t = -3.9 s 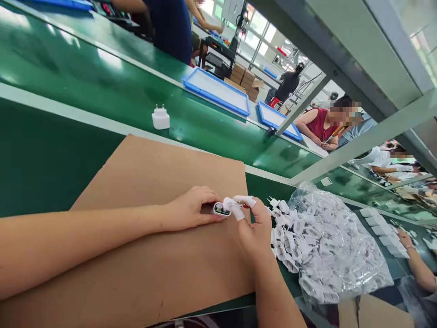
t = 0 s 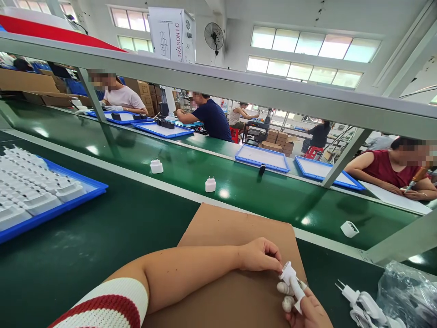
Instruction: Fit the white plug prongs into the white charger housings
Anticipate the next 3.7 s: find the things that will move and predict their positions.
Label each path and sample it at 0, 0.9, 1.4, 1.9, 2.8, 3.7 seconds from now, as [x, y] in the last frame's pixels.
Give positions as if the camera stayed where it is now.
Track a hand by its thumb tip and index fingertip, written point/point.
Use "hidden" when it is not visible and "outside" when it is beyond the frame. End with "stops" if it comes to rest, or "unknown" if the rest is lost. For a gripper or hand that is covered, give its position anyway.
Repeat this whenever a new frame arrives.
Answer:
white charger housing: [350, 229] [350, 229] [350, 229] [350, 229] [302, 212] [265, 274]
white plug prong cap: [288, 273] [285, 274] [285, 273] [287, 276] [290, 283] [275, 286]
left hand: [284, 274]/[280, 270] [281, 273]/[278, 269] [280, 269]/[278, 267] [280, 264]/[278, 265] [301, 213]/[291, 207] [278, 302]/[275, 296]

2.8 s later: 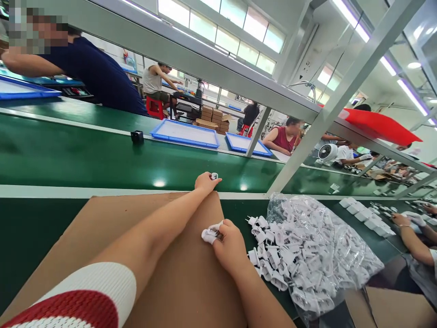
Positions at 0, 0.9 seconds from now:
white charger housing: [214, 177] [135, 233]
white plug prong cap: [208, 235] [190, 243]
left hand: [223, 180]/[215, 178] [194, 253]/[193, 251]
right hand: [211, 235]/[208, 235] [202, 247]/[191, 239]

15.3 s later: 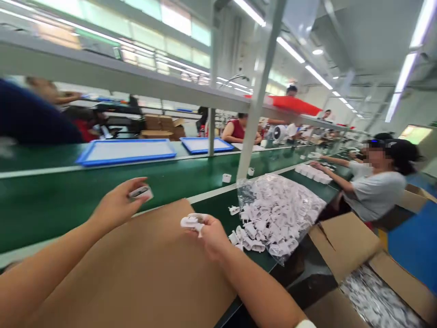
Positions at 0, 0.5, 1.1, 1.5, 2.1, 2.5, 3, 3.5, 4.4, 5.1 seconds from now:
white charger housing: [141, 193] [119, 256] [98, 264] [90, 269] [66, 285] [70, 283] [85, 274] [87, 212] outside outside
white plug prong cap: [190, 222] [124, 241] [111, 257] [106, 268] [27, 292] [52, 282] [76, 271] [85, 206] outside outside
white charger housing: [227, 178] [227, 178] [227, 178] [227, 178] [227, 178] [227, 178] [227, 178] [227, 178] [174, 225] [192, 244]
white plug prong cap: hidden hidden hidden hidden hidden hidden hidden [201, 227] [182, 220] [175, 238]
left hand: [152, 198]/[148, 187] [159, 266]/[157, 235] [155, 264]/[159, 257] [156, 264]/[159, 258] [157, 265]/[158, 262] [157, 264]/[157, 264] [158, 263]/[157, 263] [124, 210]/[119, 205] [164, 229]/[163, 226] [167, 253]/[166, 251]
right hand: [190, 229]/[187, 220] [172, 236]/[178, 235] [176, 251]/[177, 237] [173, 256]/[179, 249] [166, 253]/[141, 258] [172, 251]/[156, 261] [173, 252]/[161, 259] [200, 238]/[200, 230] [174, 218]/[175, 218] [168, 241]/[164, 236]

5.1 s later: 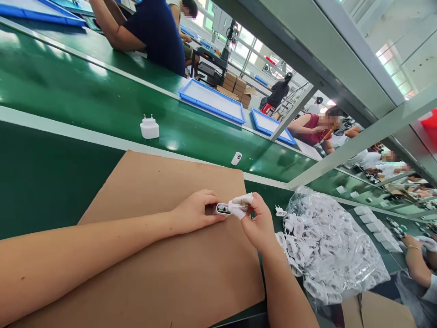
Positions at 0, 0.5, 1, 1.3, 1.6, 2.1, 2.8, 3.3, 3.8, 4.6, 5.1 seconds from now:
white charger housing: [223, 209] [216, 211] [218, 215] [223, 216] [228, 156] [160, 137] [160, 137] [160, 137] [160, 137] [160, 137] hidden
white plug prong cap: [235, 208] [220, 208] [220, 212] [226, 213] [233, 153] [159, 127] [159, 127] [159, 127] [159, 127] [159, 127] hidden
white charger housing: [236, 159] [236, 159] [236, 159] [236, 159] [236, 159] [202, 143] [226, 212] [212, 209] [210, 211] [238, 181] hidden
white plug prong cap: hidden hidden hidden hidden [259, 223] [244, 206] [239, 204] [222, 208] [220, 208] [221, 170] hidden
left hand: [227, 217]/[223, 212] [226, 216]/[221, 215] [227, 217]/[222, 215] [228, 215]/[221, 212] [224, 159]/[219, 157] [203, 150]/[194, 134] [223, 225]/[227, 201] [224, 218]/[222, 215] [226, 219]/[223, 217] [226, 181]/[221, 173] unknown
right hand: [234, 210]/[232, 203] [235, 214]/[228, 217] [236, 213]/[234, 217] [233, 212]/[230, 195] [254, 233]/[261, 217] [245, 209]/[242, 197] [239, 208]/[239, 199] [231, 214]/[222, 210] [236, 216]/[228, 220] [231, 209]/[243, 185] [221, 214]/[225, 196]

